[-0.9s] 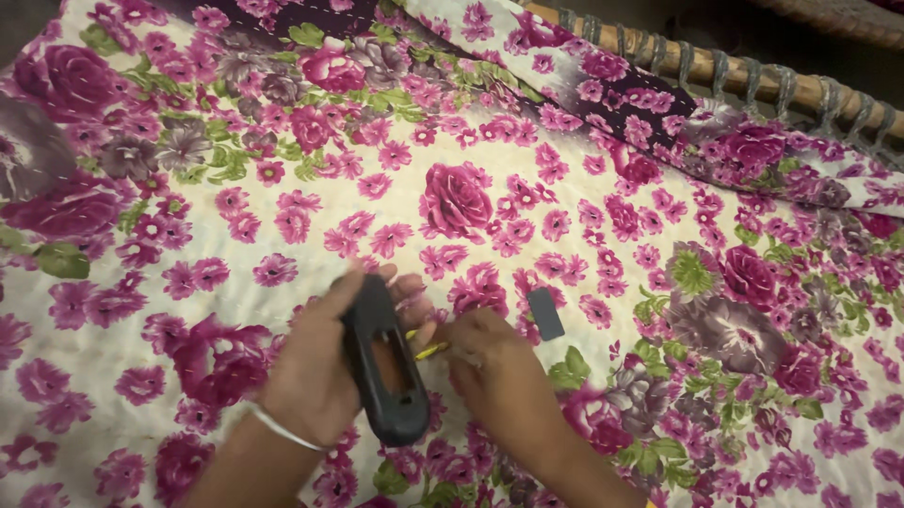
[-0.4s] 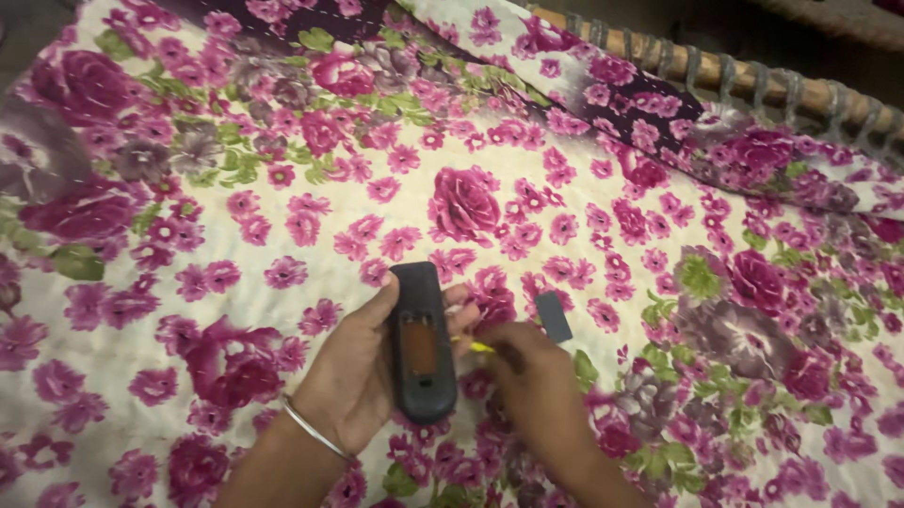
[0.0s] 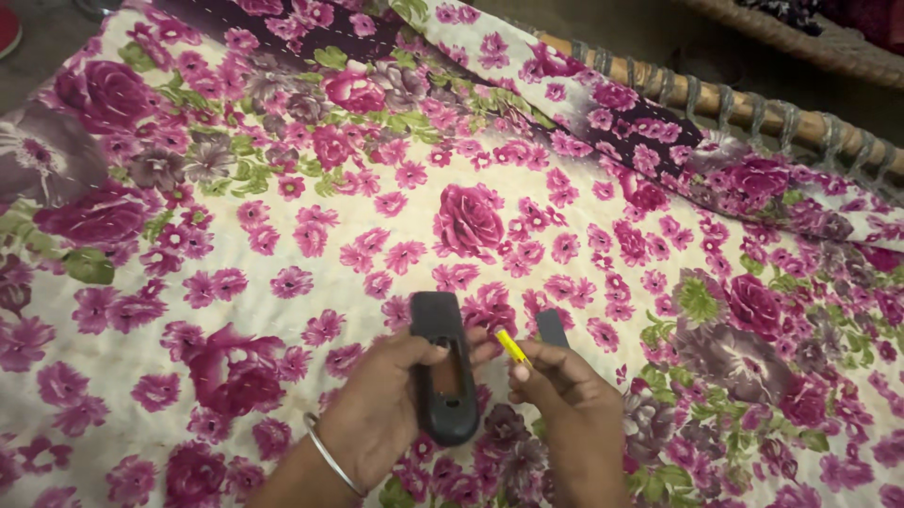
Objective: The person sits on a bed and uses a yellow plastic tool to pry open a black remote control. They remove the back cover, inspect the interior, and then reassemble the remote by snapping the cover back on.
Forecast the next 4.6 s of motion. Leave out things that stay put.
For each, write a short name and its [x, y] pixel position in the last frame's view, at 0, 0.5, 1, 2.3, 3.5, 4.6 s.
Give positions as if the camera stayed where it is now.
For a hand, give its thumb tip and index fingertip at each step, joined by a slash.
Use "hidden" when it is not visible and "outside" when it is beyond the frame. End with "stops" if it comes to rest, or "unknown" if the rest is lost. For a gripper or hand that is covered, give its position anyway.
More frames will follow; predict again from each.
black remote control: [444, 368] [457, 370] [463, 359] [460, 325] [461, 336] [458, 304]
yellow battery: [511, 347] [494, 350] [483, 342] [470, 328] [464, 344] [453, 315]
left hand: [436, 344]/[469, 330] [442, 328]/[471, 329] [444, 314]/[482, 316] [436, 291]/[468, 281] [446, 307]/[469, 295] [443, 289]/[465, 257]
right hand: [521, 373]/[522, 348] [509, 368]/[499, 349] [499, 362]/[503, 340] [478, 355]/[488, 340] [473, 324]/[469, 318] [460, 292]/[460, 279]

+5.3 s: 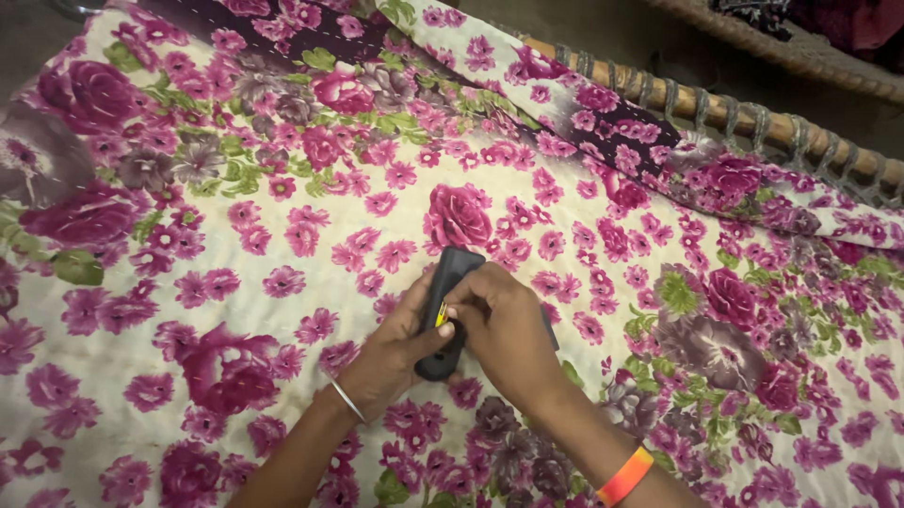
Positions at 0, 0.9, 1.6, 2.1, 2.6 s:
black remote control: [448, 313] [439, 324] [441, 322] [442, 332] [439, 331]
yellow battery: [442, 315] [428, 339] [430, 334] [428, 350] [426, 348]
left hand: [452, 327]/[450, 267] [433, 322]/[446, 279] [429, 310]/[441, 268] [433, 327]/[444, 277] [428, 322]/[445, 275]
right hand: [459, 307]/[457, 299] [467, 336]/[440, 318] [467, 342]/[446, 300] [478, 352]/[439, 318] [473, 353]/[445, 320]

